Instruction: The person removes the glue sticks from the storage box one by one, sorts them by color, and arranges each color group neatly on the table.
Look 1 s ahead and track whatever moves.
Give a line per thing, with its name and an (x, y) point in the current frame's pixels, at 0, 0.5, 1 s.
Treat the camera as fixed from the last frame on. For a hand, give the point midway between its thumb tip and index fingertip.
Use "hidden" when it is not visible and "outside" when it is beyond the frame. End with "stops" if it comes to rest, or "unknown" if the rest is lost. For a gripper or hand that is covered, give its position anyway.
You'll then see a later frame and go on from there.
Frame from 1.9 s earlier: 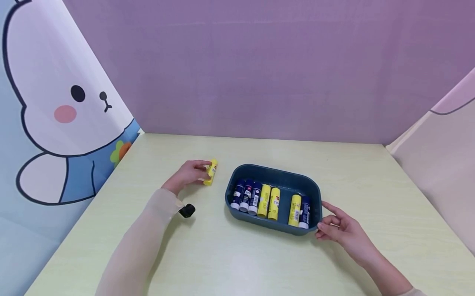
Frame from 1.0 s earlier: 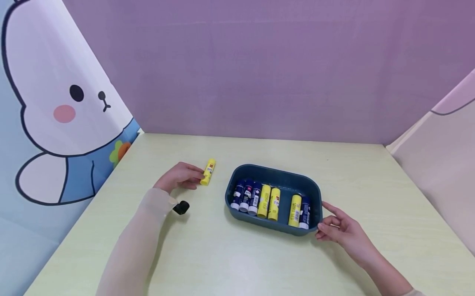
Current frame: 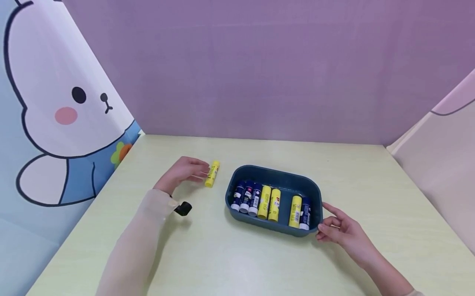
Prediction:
left hand: (206, 167) (213, 164) (233, 162)

